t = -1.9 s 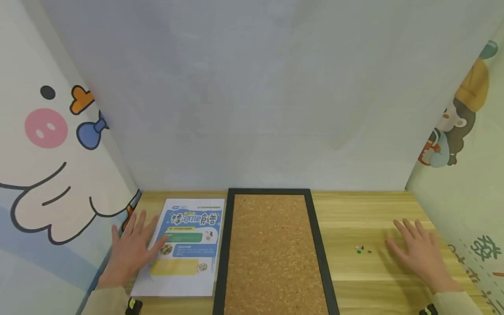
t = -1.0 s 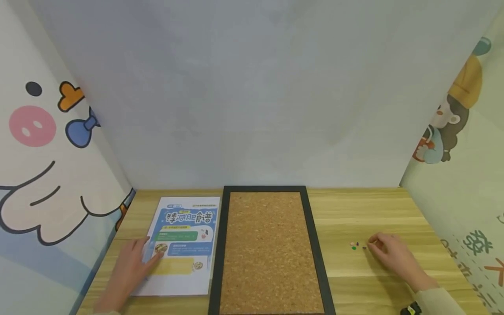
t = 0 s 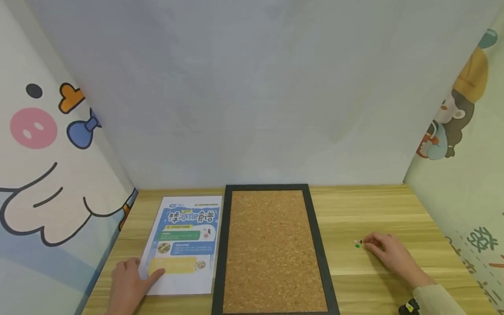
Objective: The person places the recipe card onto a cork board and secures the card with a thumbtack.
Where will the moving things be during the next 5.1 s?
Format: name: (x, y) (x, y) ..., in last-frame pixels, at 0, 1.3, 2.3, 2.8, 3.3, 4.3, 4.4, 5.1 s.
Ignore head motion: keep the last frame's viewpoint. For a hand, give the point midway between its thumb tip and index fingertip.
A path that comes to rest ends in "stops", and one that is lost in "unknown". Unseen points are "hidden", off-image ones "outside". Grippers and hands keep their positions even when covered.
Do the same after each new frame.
laminated recipe card: (180, 242) (181, 242) (177, 240) (174, 238) (170, 233) (191, 230) (195, 229) (214, 227)
left hand: (155, 261) (144, 261) (137, 255) (134, 257) (132, 256) (152, 252) (156, 252) (174, 249)

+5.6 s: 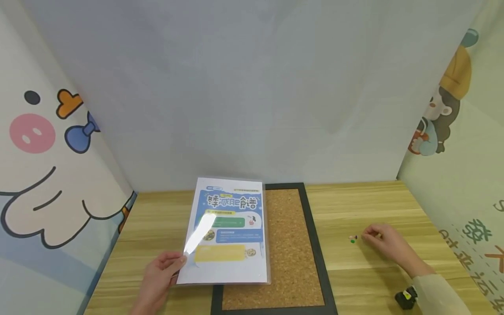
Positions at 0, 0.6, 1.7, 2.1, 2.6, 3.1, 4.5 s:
laminated recipe card: (227, 228) (241, 228) (261, 231) (265, 232) (268, 233) stops
purple thumbtack: (362, 235) (355, 233) (347, 234) (345, 235) (343, 236) stops
left hand: (187, 250) (201, 250) (222, 251) (226, 252) (230, 252) stops
right hand: (353, 232) (346, 230) (339, 231) (337, 232) stops

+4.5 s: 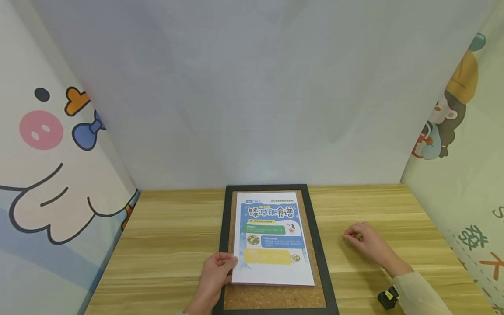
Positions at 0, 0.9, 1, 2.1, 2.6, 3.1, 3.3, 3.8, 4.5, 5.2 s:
purple thumbtack: (343, 236) (344, 236) (344, 236) (331, 233) (310, 227) (290, 212) (284, 209) (272, 205) (257, 204) (246, 199)
right hand: (336, 233) (336, 233) (336, 233) (323, 229) (304, 224) (284, 211) (278, 207) (267, 203) (252, 202) (242, 195)

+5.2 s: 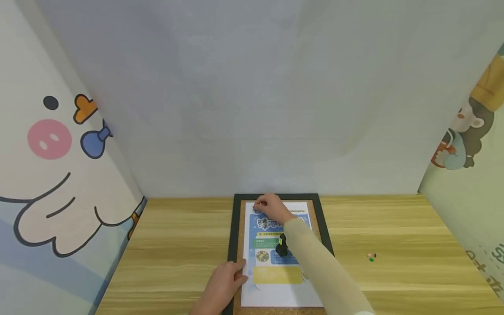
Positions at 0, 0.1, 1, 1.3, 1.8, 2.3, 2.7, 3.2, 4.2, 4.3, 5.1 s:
left hand: (245, 266) (245, 266) (245, 266) (244, 265) (245, 266) (244, 266) (243, 264) (243, 264) (245, 255) (246, 255) (249, 260)
right hand: (251, 204) (250, 204) (249, 202) (249, 201) (250, 202) (249, 202) (249, 202) (249, 201) (255, 201) (257, 201) (298, 198)

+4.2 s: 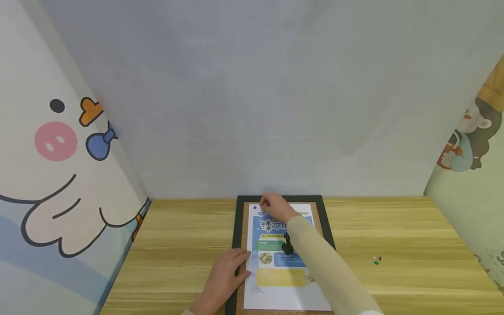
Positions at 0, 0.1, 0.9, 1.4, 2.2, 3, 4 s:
right hand: (258, 203) (260, 203) (302, 200) (325, 209) (351, 226) (367, 246) (367, 249)

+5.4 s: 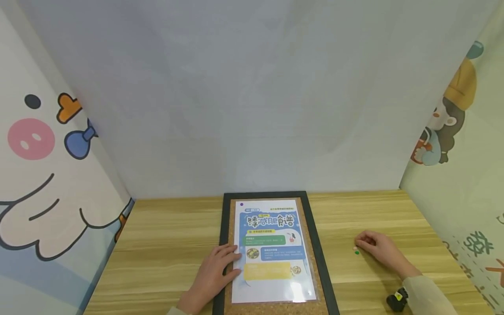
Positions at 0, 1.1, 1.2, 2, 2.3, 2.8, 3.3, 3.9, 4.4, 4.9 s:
blue thumbtack: (356, 244) (356, 243) (355, 242) (335, 224) (327, 218) (314, 212) (304, 206) (297, 203) (293, 202) (292, 202)
right hand: (346, 236) (346, 234) (346, 234) (327, 217) (319, 213) (307, 206) (299, 201) (291, 198) stops

